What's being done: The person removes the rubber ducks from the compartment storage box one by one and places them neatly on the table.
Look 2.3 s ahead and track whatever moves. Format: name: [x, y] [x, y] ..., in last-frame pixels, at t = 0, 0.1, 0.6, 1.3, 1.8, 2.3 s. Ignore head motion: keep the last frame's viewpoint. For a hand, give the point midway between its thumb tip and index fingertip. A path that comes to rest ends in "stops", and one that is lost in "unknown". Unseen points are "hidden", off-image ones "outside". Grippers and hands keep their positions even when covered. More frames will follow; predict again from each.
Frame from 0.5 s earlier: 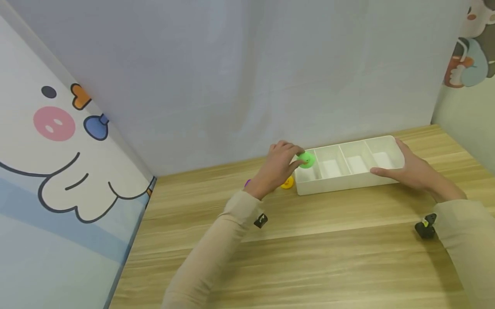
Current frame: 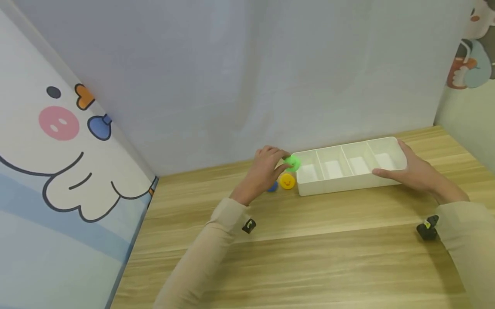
green rubber duck: [292, 163] [289, 164] [281, 169] [250, 176] [240, 182] [236, 191]
left hand: [286, 161] [283, 162] [274, 166] [245, 174] [235, 180] [232, 187]

